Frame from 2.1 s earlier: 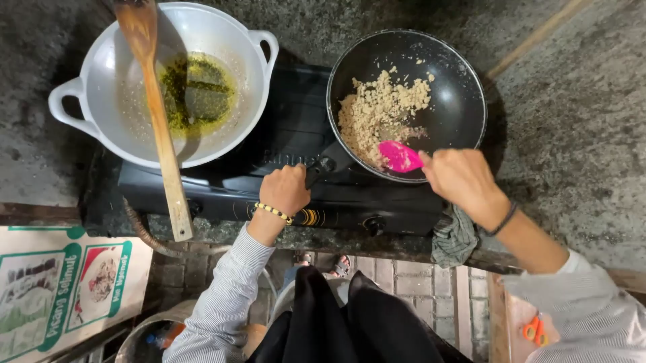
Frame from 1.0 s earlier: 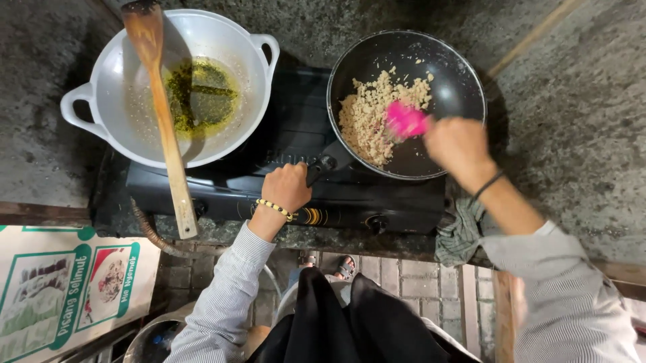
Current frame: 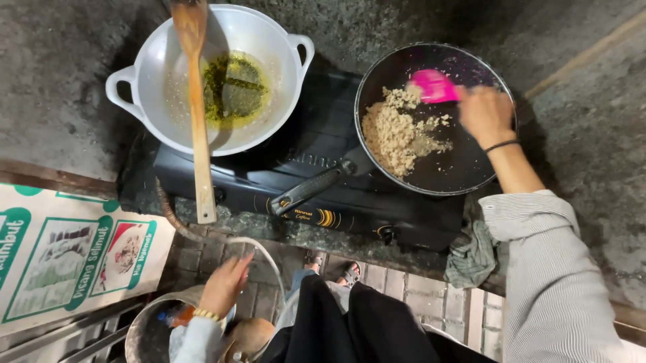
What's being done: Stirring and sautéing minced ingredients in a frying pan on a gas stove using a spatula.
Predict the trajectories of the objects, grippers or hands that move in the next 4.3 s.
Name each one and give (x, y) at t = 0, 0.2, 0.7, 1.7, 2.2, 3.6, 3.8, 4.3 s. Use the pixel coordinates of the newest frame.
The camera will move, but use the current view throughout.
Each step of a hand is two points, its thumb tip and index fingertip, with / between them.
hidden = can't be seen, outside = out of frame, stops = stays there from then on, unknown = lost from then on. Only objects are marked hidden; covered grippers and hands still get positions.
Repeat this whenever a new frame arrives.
pink plastic spatula: (437, 88) (417, 108) (428, 102) (441, 122) (410, 154) (405, 124) (429, 145) (449, 166)
left hand: (244, 273)/(252, 254) (279, 223)/(278, 203) (253, 94)/(277, 82) (320, 201)/(318, 171) stops
right hand: (461, 104)/(458, 93) (449, 116)/(434, 103) (464, 112)/(453, 97) (461, 133)/(463, 140) (430, 160)/(435, 168) (425, 148)/(427, 152) (451, 149)/(455, 155) (461, 169)/(473, 170)

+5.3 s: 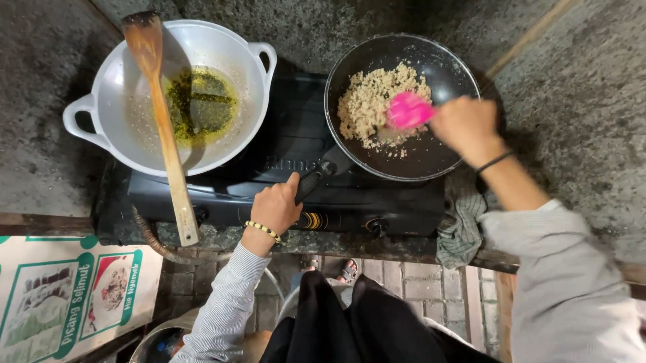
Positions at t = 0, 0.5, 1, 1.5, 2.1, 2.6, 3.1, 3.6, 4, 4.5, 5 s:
pink plastic spatula: (412, 111) (447, 80) (399, 110) (375, 135) (407, 112) (402, 94) (378, 141) (435, 141) (452, 117) (414, 123) (430, 126)
left hand: (299, 206)/(294, 175) (299, 208)/(294, 176) (299, 208)/(294, 177) (299, 207)/(294, 177) (300, 205)/(296, 174) (299, 207)/(295, 176) (301, 208)/(295, 178) (299, 209)/(294, 178) (301, 207)/(294, 179) (462, 307)/(506, 213) outside
right hand: (436, 119)/(447, 124) (465, 85)/(471, 95) (433, 112)/(433, 113) (395, 152)/(397, 158) (431, 123)/(428, 130) (416, 109)/(419, 113) (404, 149)/(407, 152) (459, 135)/(467, 141) (469, 126)/(477, 132) (437, 139)/(438, 141) (452, 146)/(449, 135)

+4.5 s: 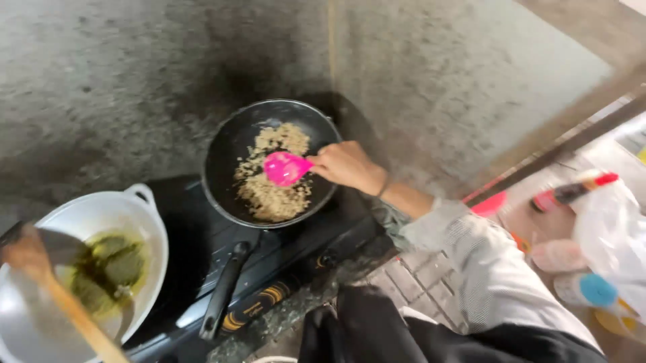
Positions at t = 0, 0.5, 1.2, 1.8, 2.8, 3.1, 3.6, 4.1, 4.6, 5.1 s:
pink plastic spatula: (289, 167) (304, 161) (306, 164) (302, 157) (308, 129) (279, 151) (291, 121) (271, 135) (287, 183) (291, 155)
left hand: (238, 342)/(216, 265) (188, 108)/(178, 56) (174, 235)/(167, 207) (227, 312)/(216, 283) (244, 270)/(229, 243) (243, 274)/(228, 243) (248, 274)/(239, 246) stops
right hand: (312, 169)/(317, 169) (330, 166)/(324, 158) (333, 171)/(324, 162) (328, 165)/(323, 159) (321, 135)/(325, 145) (307, 151)/(306, 156) (311, 121)/(306, 117) (295, 140)/(295, 134) (300, 180)/(329, 178) (307, 150)/(316, 151)

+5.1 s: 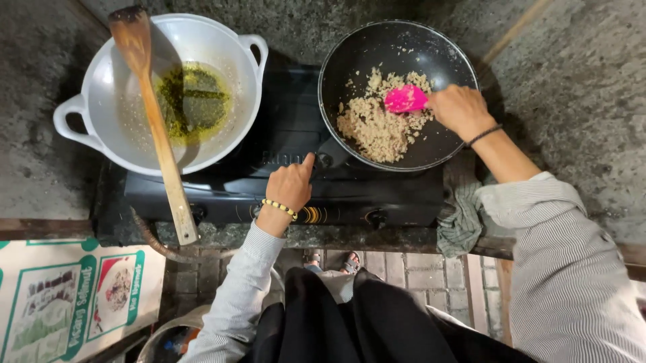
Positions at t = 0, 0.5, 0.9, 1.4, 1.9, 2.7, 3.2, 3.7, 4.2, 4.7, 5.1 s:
pink plastic spatula: (408, 99) (382, 124) (406, 120) (405, 93) (399, 71) (383, 78) (363, 114) (387, 117) (430, 108) (420, 120) (393, 100)
right hand: (430, 102)/(436, 109) (409, 138)/(409, 143) (436, 128)/(437, 132) (424, 107)/(425, 112) (421, 83)/(425, 85) (408, 103)/(409, 102) (395, 129)/(384, 123) (420, 123)/(410, 120) (463, 117)/(474, 119) (444, 125)/(463, 134) (412, 113)/(418, 124)

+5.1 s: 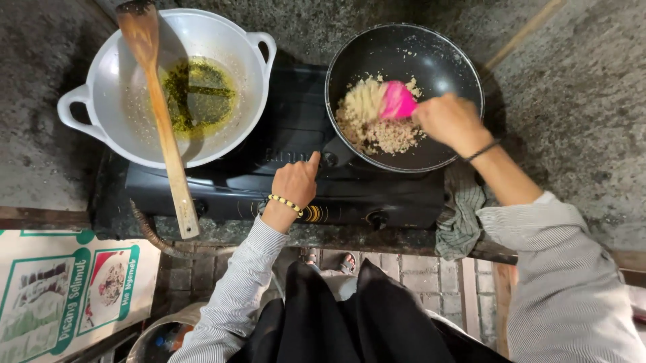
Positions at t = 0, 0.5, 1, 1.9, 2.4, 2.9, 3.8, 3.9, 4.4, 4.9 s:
pink plastic spatula: (400, 102) (395, 91) (388, 116) (404, 117) (435, 122) (393, 132) (389, 107) (383, 130) (425, 94) (396, 91)
right hand: (418, 115)/(424, 127) (418, 105)/(423, 110) (418, 130)/(414, 139) (427, 123)/(431, 127) (457, 127)/(467, 136) (418, 139)/(428, 148) (418, 127)/(414, 128) (410, 146)/(408, 150) (438, 107)/(445, 111) (410, 105)/(415, 111)

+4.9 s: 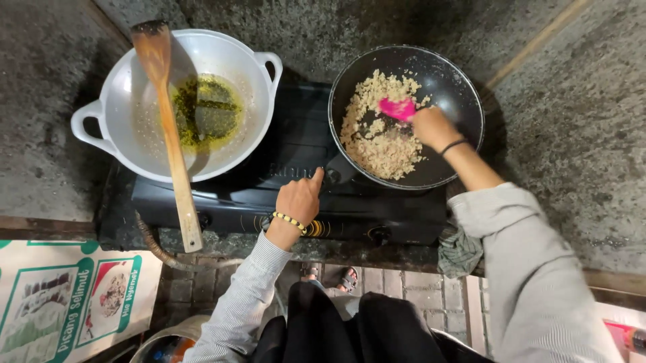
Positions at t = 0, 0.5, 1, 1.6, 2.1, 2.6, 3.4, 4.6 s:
pink plastic spatula: (399, 109) (373, 149) (408, 121) (400, 105) (370, 115) (375, 144) (420, 159) (420, 120)
right hand: (413, 122)/(418, 128) (394, 170)/(398, 170) (425, 135)/(434, 138) (418, 124)/(421, 124) (394, 135)/(393, 140) (400, 156)/(406, 157) (437, 157)/(445, 160) (439, 133)/(444, 137)

